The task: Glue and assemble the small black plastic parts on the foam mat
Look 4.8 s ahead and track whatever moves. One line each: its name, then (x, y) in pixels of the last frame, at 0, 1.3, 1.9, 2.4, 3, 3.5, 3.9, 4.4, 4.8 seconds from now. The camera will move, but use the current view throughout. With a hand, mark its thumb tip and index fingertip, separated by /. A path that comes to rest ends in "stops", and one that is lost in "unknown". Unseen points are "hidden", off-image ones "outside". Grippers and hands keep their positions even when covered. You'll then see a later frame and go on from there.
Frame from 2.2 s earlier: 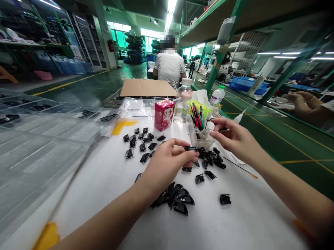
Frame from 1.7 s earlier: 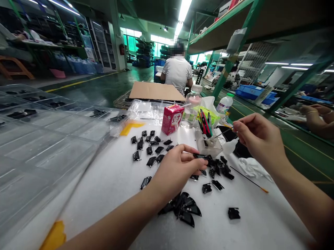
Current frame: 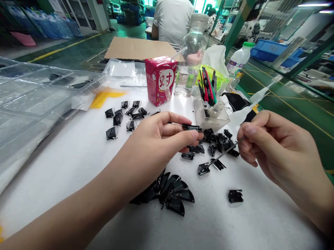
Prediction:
thin metal applicator rod: (223, 154) (224, 153) (225, 158) (272, 92) (228, 96) hidden hidden hidden hidden
curved black plastic shell: (192, 128) (192, 128) (192, 129) (188, 128) (190, 131) (190, 129) (190, 127) (211, 138) (222, 160)
black plastic part with wire loop: (204, 169) (204, 169) (204, 169) (204, 169) (204, 169) (204, 169) (202, 169) (235, 169) (231, 178)
left hand: (207, 129)/(192, 126) (206, 129)/(193, 127) (212, 131)/(194, 127) (208, 131)/(190, 128) (207, 134)/(192, 129) (202, 134)/(190, 128) (199, 132)/(190, 126) (205, 146)/(214, 134) (215, 163)/(227, 160)
right hand: (242, 125)/(250, 139) (244, 125)/(250, 139) (244, 126)/(253, 139) (301, 71)/outside (240, 78)/(251, 89) (222, 140)/(228, 131) (209, 177)/(198, 172) (254, 172)/(243, 176) (255, 179)/(237, 182)

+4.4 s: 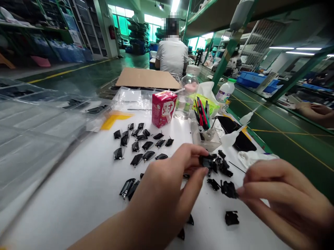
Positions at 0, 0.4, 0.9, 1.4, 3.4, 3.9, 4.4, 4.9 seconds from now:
curved black plastic shell: (207, 162) (217, 181) hidden hidden (225, 194) (220, 190) stops
black plastic part with wire loop: (229, 190) (228, 199) (229, 199) (232, 201) (227, 196) (223, 191) (223, 190) (222, 188)
left hand: (202, 169)/(208, 159) (211, 184)/(221, 181) (204, 197)/(214, 213) (207, 200)/(220, 215) (225, 196)/(225, 197) (214, 188)/(224, 191) (229, 198)/(223, 206) (214, 193)/(221, 197)
right hand: (244, 193)/(234, 195) (248, 200)/(232, 203) (231, 216)/(221, 198) (242, 196)/(226, 199) unknown

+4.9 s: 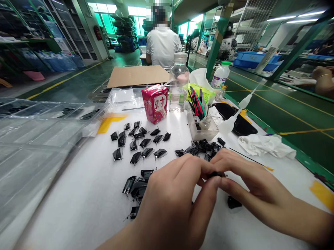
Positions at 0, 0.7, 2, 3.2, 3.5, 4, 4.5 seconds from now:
curved black plastic shell: (215, 175) (219, 177) (219, 186) (228, 198) (227, 193) (209, 173) (217, 176)
black plastic part with wire loop: (219, 175) (223, 178) (222, 188) (231, 200) (231, 196) (212, 176) (221, 177)
thin black stick with orange tip: (250, 158) (250, 158) (250, 158) (250, 158) (250, 158) (237, 148) (253, 170)
left hand: (209, 181)/(216, 184) (219, 181)/(222, 178) (217, 175)/(223, 196) (230, 192)/(234, 210) (232, 185)/(234, 197) (217, 166)/(206, 172) (233, 194)/(223, 180)
right hand: (216, 182)/(214, 189) (221, 181)/(209, 182) (225, 189)/(216, 183) (247, 216)/(225, 198) (240, 156)/(237, 152) (242, 151)/(243, 156) (249, 175)/(246, 175)

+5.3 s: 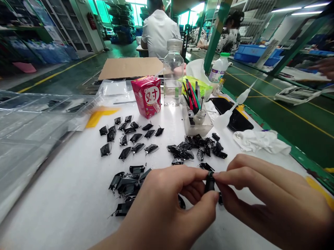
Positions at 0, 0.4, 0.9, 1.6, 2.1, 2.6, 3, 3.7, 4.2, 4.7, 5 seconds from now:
curved black plastic shell: (210, 183) (209, 183) (210, 181) (209, 184) (207, 184) (210, 184) (211, 186) (216, 188) (215, 187) (176, 144) (134, 123)
black plastic part with wire loop: (211, 184) (210, 184) (214, 183) (212, 185) (210, 185) (212, 185) (214, 188) (218, 190) (217, 189) (178, 144) (135, 123)
left hand: (214, 190)/(220, 204) (201, 194)/(208, 205) (228, 198)/(215, 178) (212, 176)/(211, 183) (209, 180)/(209, 184) (215, 188)/(214, 192) (213, 183)/(211, 185) (219, 197)/(223, 197) (220, 197)/(225, 197) (183, 148)/(177, 147) (136, 125)/(134, 128)
right hand: (223, 185)/(226, 199) (220, 185)/(208, 176) (226, 180)/(213, 173) (236, 164)/(225, 162) (232, 159)/(224, 157) (243, 151)/(238, 154) (234, 151)/(242, 156) (221, 194)/(218, 184) (221, 195)/(218, 190) (214, 177)/(206, 169) (214, 178)/(203, 170)

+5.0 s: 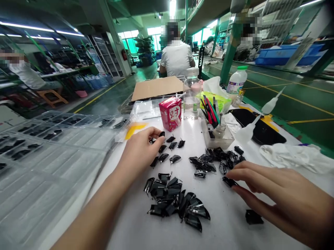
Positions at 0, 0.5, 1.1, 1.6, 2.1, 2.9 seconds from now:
curved black plastic shell: (161, 135) (181, 144) (177, 137) stops
black plastic part with wire loop: (162, 135) (182, 145) (178, 137) stops
white squeeze glue bottle: (245, 135) (245, 135) (245, 135) (245, 135) (245, 135) (261, 138)
left hand: (164, 137)/(162, 139) (181, 146)/(180, 143) (181, 147)/(185, 142) (174, 174)/(176, 181) (177, 179)/(179, 180) (223, 171)/(229, 170)
right hand: (238, 189)/(227, 181) (237, 192)/(221, 188) (242, 191)/(225, 188) (250, 160)/(246, 162) (251, 141)/(255, 145) (261, 132)/(256, 129)

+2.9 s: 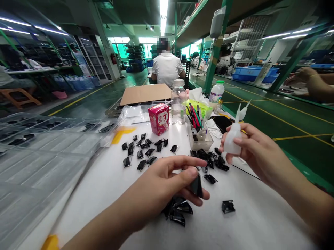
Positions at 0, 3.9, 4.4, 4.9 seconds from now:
curved black plastic shell: (196, 185) (215, 186) (215, 186) (205, 172)
left hand: (201, 167)/(207, 167) (215, 196)/(218, 181) (216, 196)/(220, 183) (212, 179)/(209, 171)

